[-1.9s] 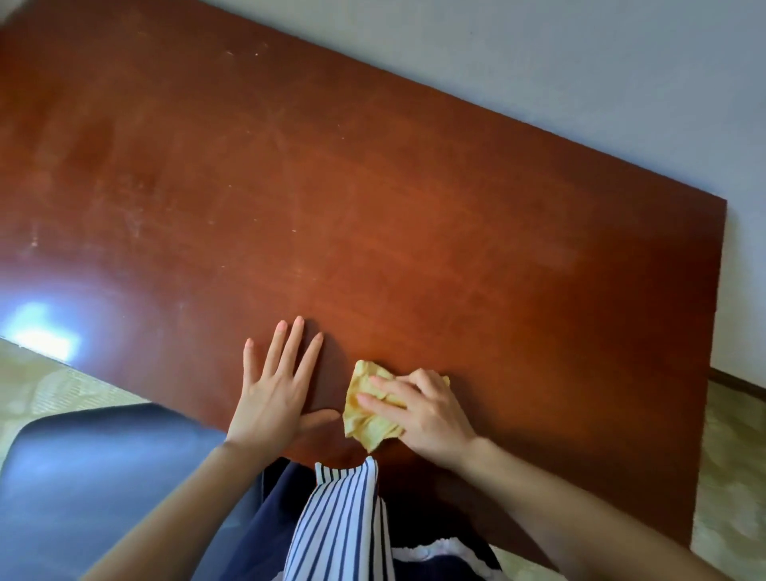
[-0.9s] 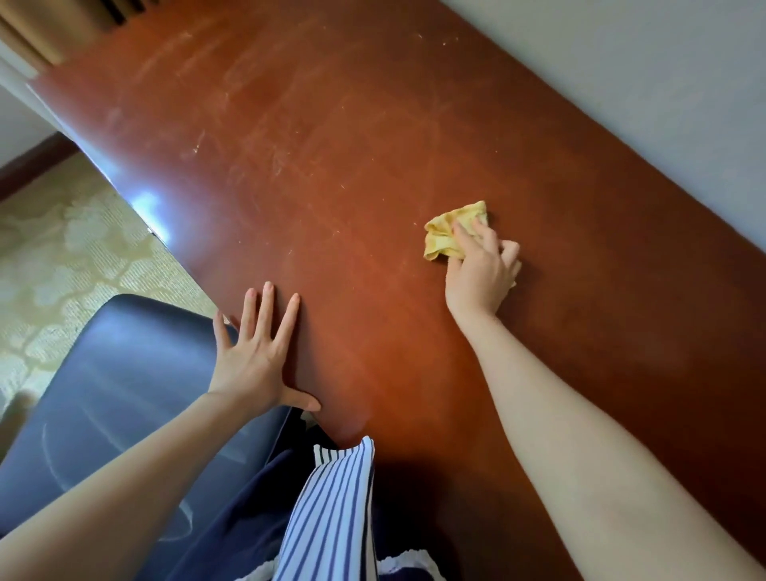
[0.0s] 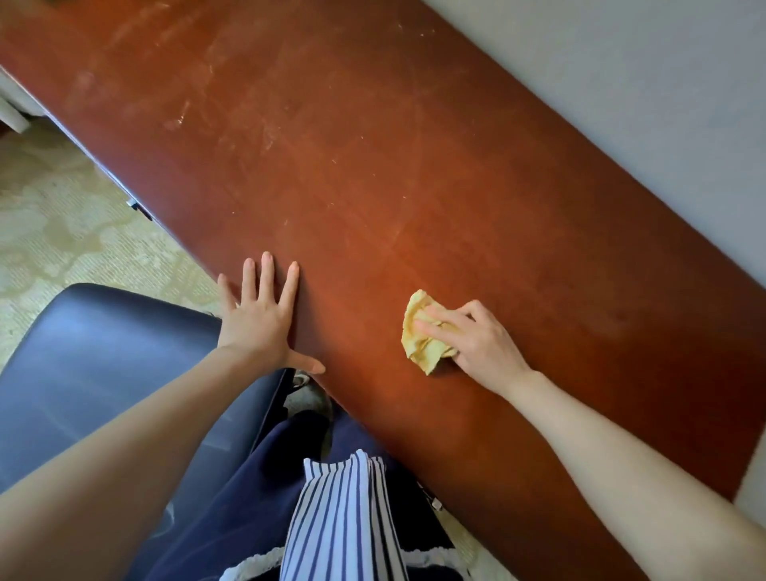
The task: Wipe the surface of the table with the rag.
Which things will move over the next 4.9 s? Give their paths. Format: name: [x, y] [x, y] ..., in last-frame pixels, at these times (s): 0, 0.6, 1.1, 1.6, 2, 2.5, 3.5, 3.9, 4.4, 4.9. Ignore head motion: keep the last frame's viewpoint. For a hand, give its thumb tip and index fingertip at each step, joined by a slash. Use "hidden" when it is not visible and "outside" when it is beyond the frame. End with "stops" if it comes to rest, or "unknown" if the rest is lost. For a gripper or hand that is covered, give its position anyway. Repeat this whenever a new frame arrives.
yellow rag: [427, 332] [451, 163] [362, 294] [416, 369] [474, 238] [345, 206] [321, 360] [232, 227] [294, 343] [415, 446]
left hand: [328, 369]/[289, 259] [327, 366]/[283, 257] [327, 363]/[284, 255] [325, 365]/[282, 257] [330, 369]/[288, 258] [312, 372]/[263, 284] [230, 352]/[220, 288] [215, 364]/[186, 303] [238, 330]/[209, 275] [317, 364]/[277, 264]
right hand: [451, 345]/[422, 321] [450, 175]/[455, 155] [371, 314]/[352, 284] [443, 378]/[409, 356] [481, 259]/[475, 228] [344, 226]/[338, 196] [328, 329]/[308, 359] [257, 229]/[219, 220] [325, 347]/[279, 341] [424, 424]/[401, 442]

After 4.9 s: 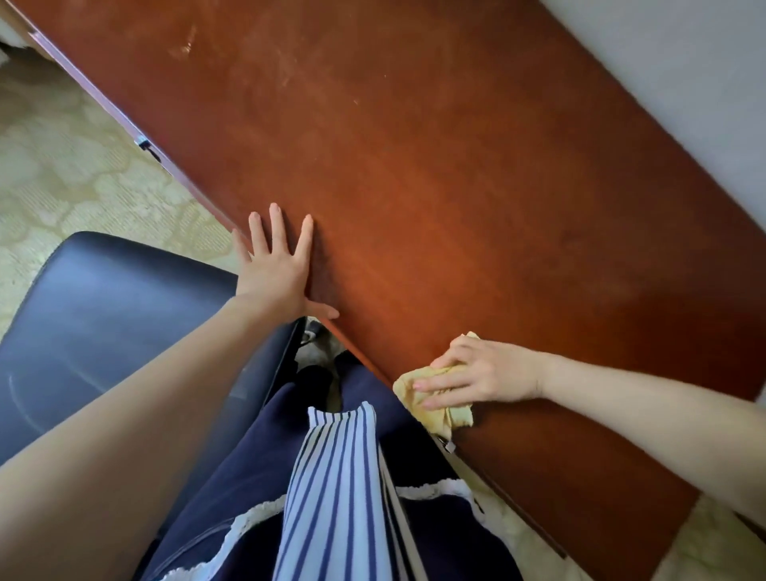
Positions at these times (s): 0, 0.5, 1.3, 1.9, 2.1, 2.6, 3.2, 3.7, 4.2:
yellow rag: [436, 397] [420, 230] [451, 403] [465, 285] [461, 212] [412, 297] [386, 271] [364, 96] [307, 202]
left hand: [342, 314]/[304, 211] [343, 311]/[307, 209] [342, 307]/[308, 209] [346, 310]/[312, 211] [348, 307]/[312, 208] [354, 305]/[317, 210] [313, 279]/[296, 208] [329, 258]/[241, 173] [331, 253]/[241, 174]
right hand: [446, 377]/[422, 393] [449, 236]/[412, 224] [479, 391]/[439, 394] [486, 274]/[455, 275] [484, 223]/[453, 206] [422, 323]/[406, 288] [400, 278]/[373, 261] [374, 109]/[360, 79] [326, 218]/[299, 191]

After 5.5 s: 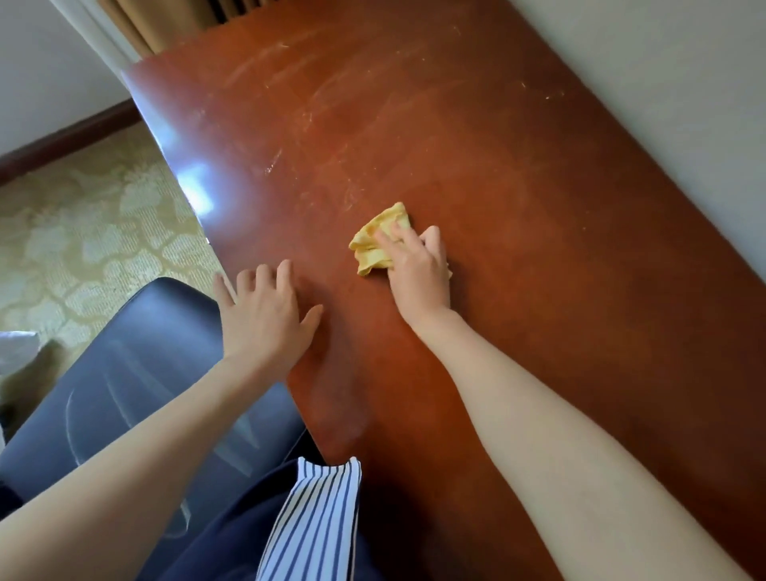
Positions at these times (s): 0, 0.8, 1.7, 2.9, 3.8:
yellow rag: [383, 240] [572, 325] [487, 293] [574, 238] [701, 244]
left hand: [319, 303]/[282, 264] [463, 280]/[448, 239] [452, 273]/[446, 236] stops
right hand: [397, 251]/[379, 227] [588, 356]/[576, 313] [510, 304]/[486, 284] [588, 261]/[570, 228] [704, 265]/[710, 235]

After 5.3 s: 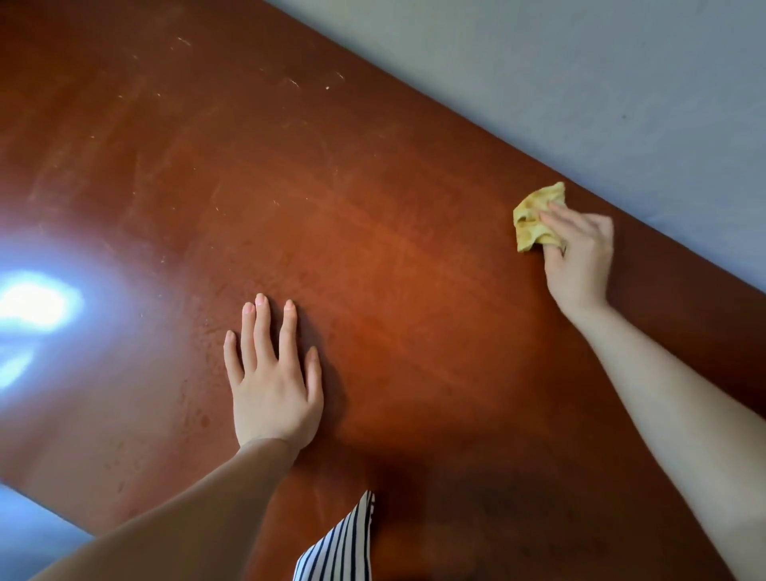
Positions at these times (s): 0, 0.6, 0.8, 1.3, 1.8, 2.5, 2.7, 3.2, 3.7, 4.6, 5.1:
yellow rag: [541, 218] [394, 147] [341, 236] [415, 268] [377, 114] [384, 321] [431, 263] [454, 118] [353, 258] [495, 162] [412, 226]
right hand: [549, 240]/[542, 209] [387, 171]/[373, 136] [350, 262]/[317, 233] [427, 284]/[405, 263] [370, 125]/[367, 99] [396, 338]/[361, 319] [448, 285]/[417, 256] [449, 120]/[449, 101] [360, 277]/[339, 247] [497, 173]/[493, 149] [416, 246]/[405, 217]

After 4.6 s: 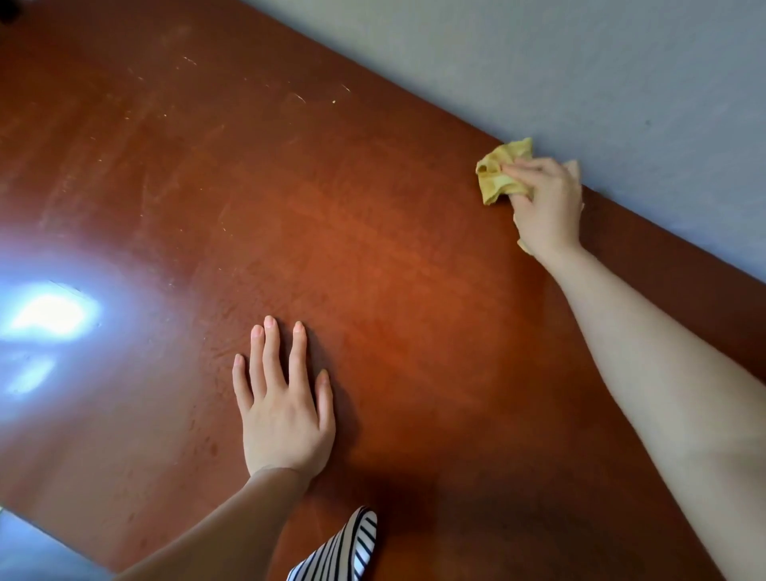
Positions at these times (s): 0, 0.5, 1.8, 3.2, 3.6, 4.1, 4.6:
yellow rag: [509, 174] [424, 243] [342, 165] [161, 363] [127, 321] outside [91, 541]
left hand: [317, 367]/[291, 322] [320, 367]/[294, 325] [284, 401]/[273, 341] [184, 557]/[31, 484] [177, 551]/[22, 480] [96, 570]/outside outside/[1, 568]
right hand: [512, 185]/[507, 161] [429, 264]/[416, 235] [341, 173]/[338, 146] [198, 348]/[140, 369] [159, 341]/[115, 316] [238, 571]/outside [95, 515]/[83, 538]

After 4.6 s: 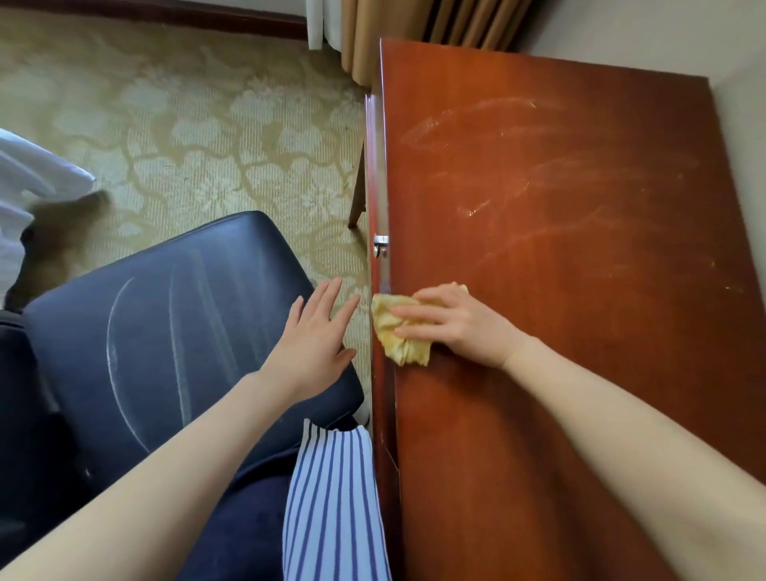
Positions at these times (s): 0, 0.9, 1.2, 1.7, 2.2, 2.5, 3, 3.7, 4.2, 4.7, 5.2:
yellow rag: [405, 328] [429, 442] [445, 395] [469, 220] [446, 267] [430, 405] [410, 303] [400, 278] [428, 493] [538, 285] [526, 223]
left hand: [355, 342]/[356, 284] [394, 334]/[381, 224] [402, 345]/[388, 232] [403, 344]/[392, 232] [402, 344]/[390, 231] [405, 345]/[393, 232] [364, 317]/[336, 257] [345, 345]/[318, 263] [418, 376]/[405, 260] stops
right hand: [423, 321]/[403, 322] [432, 450]/[410, 445] [459, 397]/[439, 394] [487, 228]/[466, 221] [472, 289]/[445, 260] [439, 415]/[418, 404] [424, 302]/[406, 298] [413, 296]/[395, 275] [427, 491]/[415, 494] [556, 300]/[539, 283] [526, 239]/[527, 211]

